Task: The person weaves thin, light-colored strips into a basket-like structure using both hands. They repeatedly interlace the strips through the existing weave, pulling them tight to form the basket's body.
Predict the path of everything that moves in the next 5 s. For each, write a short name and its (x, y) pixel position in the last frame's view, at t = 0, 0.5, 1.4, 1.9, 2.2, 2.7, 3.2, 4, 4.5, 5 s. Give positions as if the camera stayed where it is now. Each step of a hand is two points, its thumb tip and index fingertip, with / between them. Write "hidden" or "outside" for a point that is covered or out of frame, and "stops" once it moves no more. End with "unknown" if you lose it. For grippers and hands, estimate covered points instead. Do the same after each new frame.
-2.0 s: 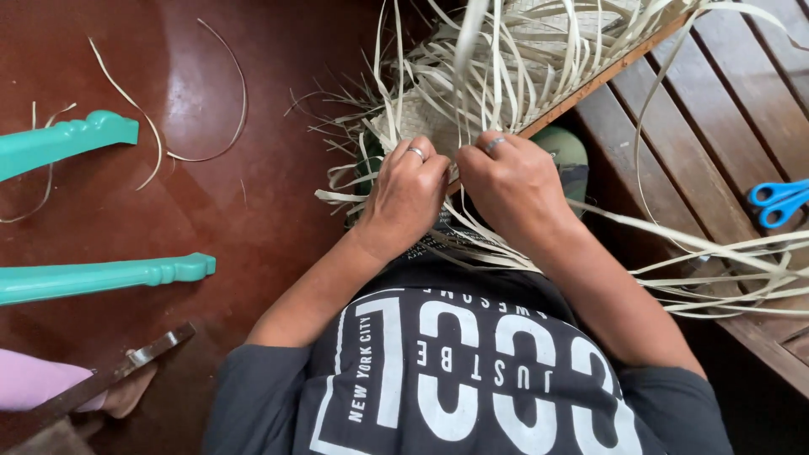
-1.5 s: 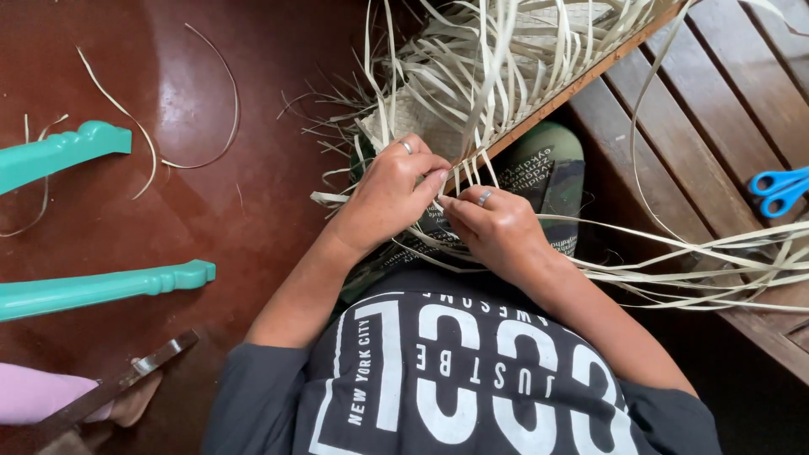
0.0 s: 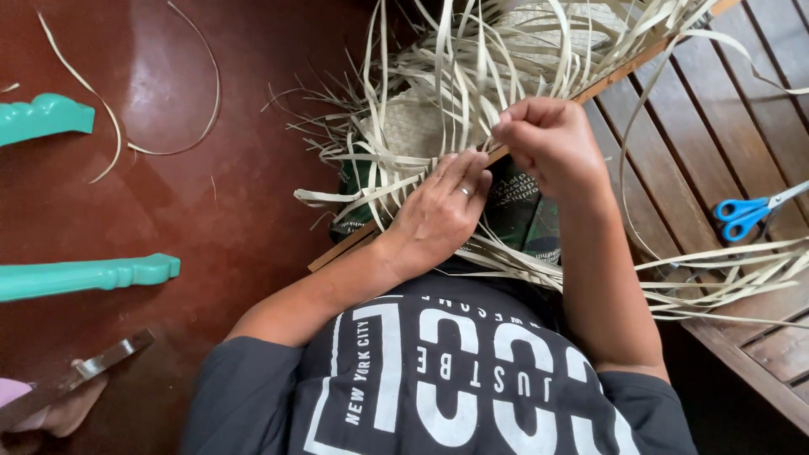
woven straw piece with loose strips and wooden clamp: (480, 101) (501, 96) (478, 94) (478, 109) (489, 101) stops
left hand: (480, 192)/(487, 176) (488, 197)/(491, 183) (464, 167)/(464, 175) (198, 113)/(211, 132) (447, 162)/(433, 158) (447, 178)/(430, 192) (447, 183)/(432, 195) (433, 165)/(419, 179) (442, 178)/(424, 193) (432, 180)/(423, 200)
right hand: (494, 128)/(491, 130) (509, 168)/(503, 183) (491, 155)/(486, 159) (479, 162)/(483, 162) (477, 158)/(479, 157) (488, 171)/(463, 188) (495, 139)/(496, 151) (515, 101)/(524, 107) (478, 169)/(458, 185) (478, 172)/(466, 178)

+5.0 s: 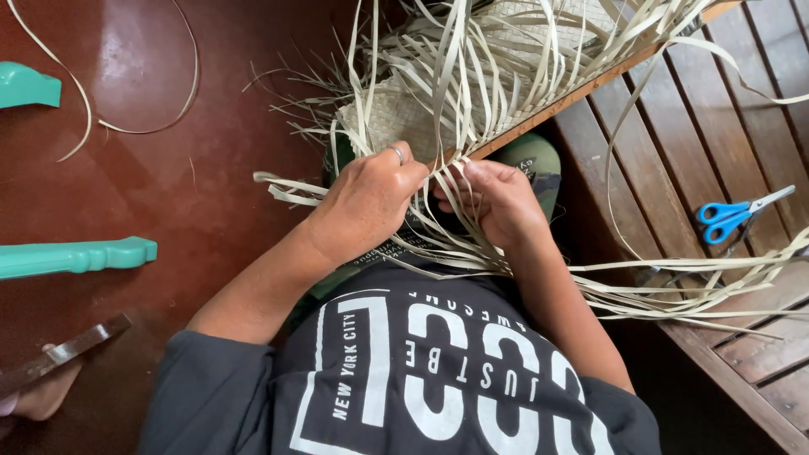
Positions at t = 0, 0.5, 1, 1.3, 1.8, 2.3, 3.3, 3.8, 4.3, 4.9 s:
woven straw piece with loose strips and wooden clamp: (470, 91) (469, 96) (473, 98) (475, 94) (473, 92) (477, 91) (480, 93) (487, 89) (479, 86) (476, 86)
left hand: (411, 174)/(402, 195) (407, 165)/(405, 179) (420, 176)/(415, 192) (426, 184)/(419, 191) (408, 165)/(431, 162) (442, 173)/(427, 173) (439, 173)/(443, 171) (442, 169)/(432, 184) (441, 171)/(441, 171) (452, 172)/(448, 173)
right hand: (461, 167)/(449, 173) (494, 169)/(500, 146) (462, 173)/(462, 164) (444, 168)/(448, 157) (457, 222)/(463, 207) (459, 208)/(464, 194) (455, 196)/(450, 193) (593, 144)/(589, 144) (479, 147)/(483, 144) (468, 195)/(467, 187)

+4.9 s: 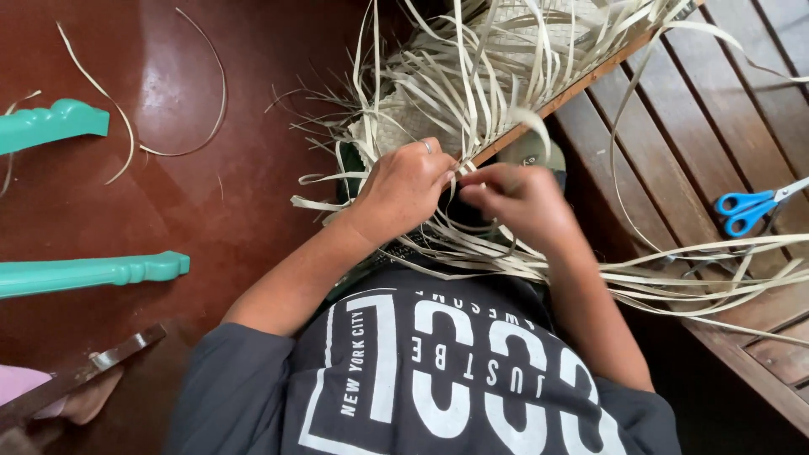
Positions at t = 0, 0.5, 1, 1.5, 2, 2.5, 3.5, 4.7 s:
woven straw piece with loose strips and wooden clamp: (470, 88) (469, 84) (476, 86) (476, 82) (477, 79) (486, 79) (488, 88) (504, 74)
left hand: (452, 173)/(449, 174) (449, 172)/(441, 175) (448, 160)/(452, 164) (454, 165)/(454, 167) (453, 165)/(448, 169) (461, 157)/(459, 162) (462, 157)/(456, 162) (478, 141)/(511, 125)
right hand: (467, 194)/(467, 186) (553, 152)/(561, 152) (479, 164)/(485, 167) (485, 180)/(497, 176) (508, 152)/(508, 153) (479, 144)/(486, 132) (483, 159)/(486, 153) (494, 146)/(496, 150)

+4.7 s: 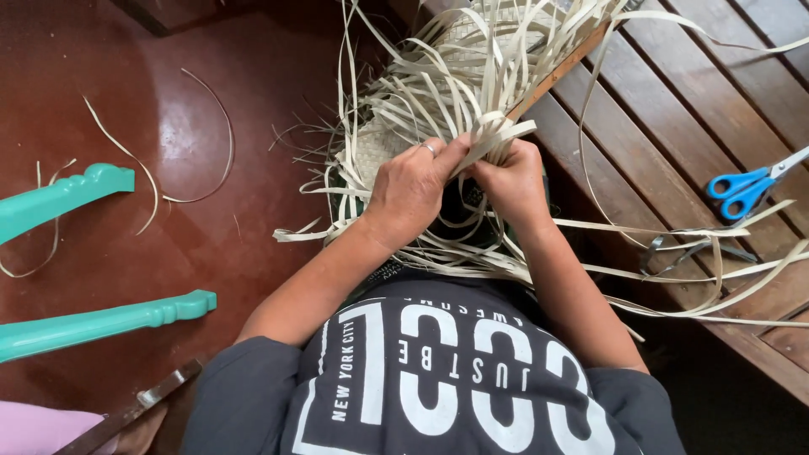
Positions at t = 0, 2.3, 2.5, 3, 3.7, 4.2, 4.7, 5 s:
woven straw piece with loose strips and wooden clamp: (458, 95) (444, 109) (448, 108) (458, 115) (448, 115) (426, 122) (426, 125) (418, 121)
left hand: (442, 160)/(469, 141) (437, 163)/(442, 165) (429, 159)/(441, 173) (464, 108)/(456, 107) (398, 154)/(399, 152) (383, 185)/(423, 178) (399, 186)/(422, 176) (400, 198)/(403, 196)
right hand: (462, 161)/(464, 165) (609, 249)/(630, 203) (503, 295)/(531, 310) (481, 214)/(478, 209) (462, 182)/(472, 137) (432, 189)/(436, 111) (429, 193)/(436, 131) (430, 195)/(431, 135)

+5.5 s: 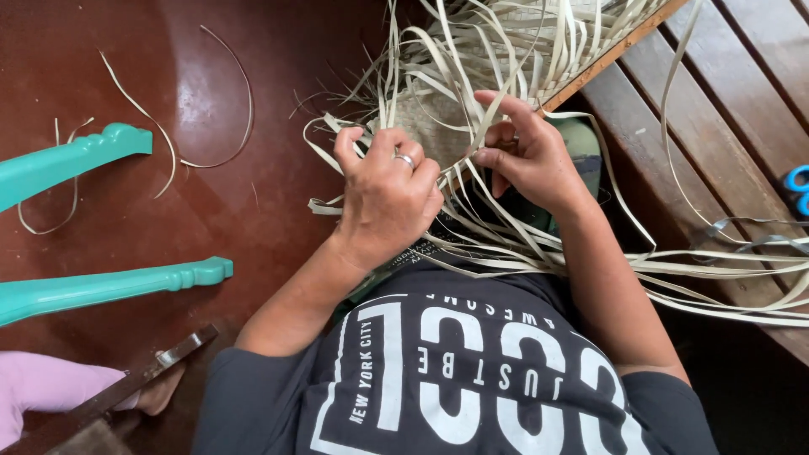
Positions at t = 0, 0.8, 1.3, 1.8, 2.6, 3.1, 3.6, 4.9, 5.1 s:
woven straw piece with loose strips and wooden clamp: (478, 91) (482, 92) (485, 72) (494, 72) (506, 58) (515, 63) (513, 73) (493, 69) (493, 72)
left hand: (427, 176)/(422, 182) (409, 189)/(399, 164) (467, 163)/(453, 171) (485, 156)/(460, 152) (507, 189)/(496, 180) (522, 198)/(521, 189) (376, 153)/(365, 116) (479, 142)/(483, 141) (489, 138)/(487, 145)
right hand: (479, 154)/(482, 94) (489, 143)/(491, 107) (464, 126)/(464, 95) (510, 149)/(512, 141) (496, 132)/(511, 135) (500, 162)/(510, 154) (490, 150)/(506, 152) (498, 160)/(508, 160) (503, 160)/(507, 159)

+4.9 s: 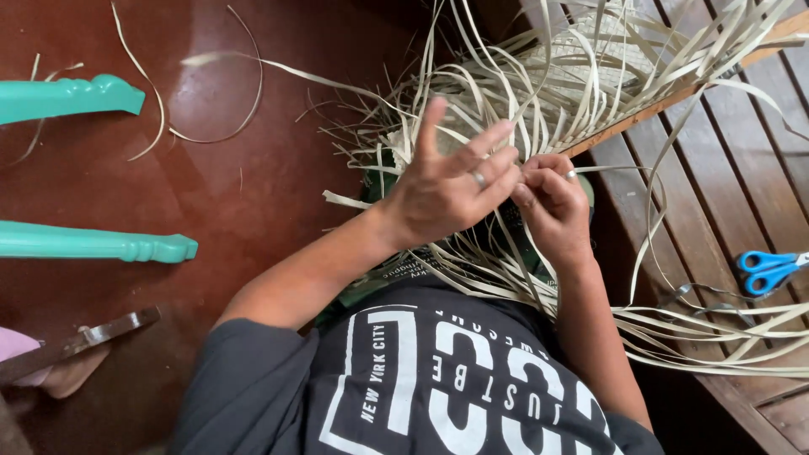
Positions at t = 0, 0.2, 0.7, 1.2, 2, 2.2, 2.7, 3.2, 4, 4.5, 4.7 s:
woven straw piece with loose strips and wooden clamp: (528, 107) (528, 110) (520, 116) (519, 113) (521, 115) (514, 117) (513, 119) (518, 115) (515, 121) (518, 115) (530, 113)
left hand: (502, 167)/(510, 166) (513, 165)/(511, 171) (302, 19)/outside (484, 179)/(465, 186) (473, 202)/(462, 211) (469, 205)/(466, 217) (466, 204)/(467, 217) (471, 199)/(458, 206) (475, 195)/(469, 203) stops
right hand: (513, 188)/(521, 191) (518, 188)/(521, 189) (503, 196)/(505, 198) (542, 180)/(538, 179) (533, 167)/(527, 159) (522, 152)/(527, 161) (507, 146)/(514, 143) (522, 159)/(526, 137) (507, 198)/(500, 202) (505, 212)/(517, 201) (511, 187)/(519, 176)

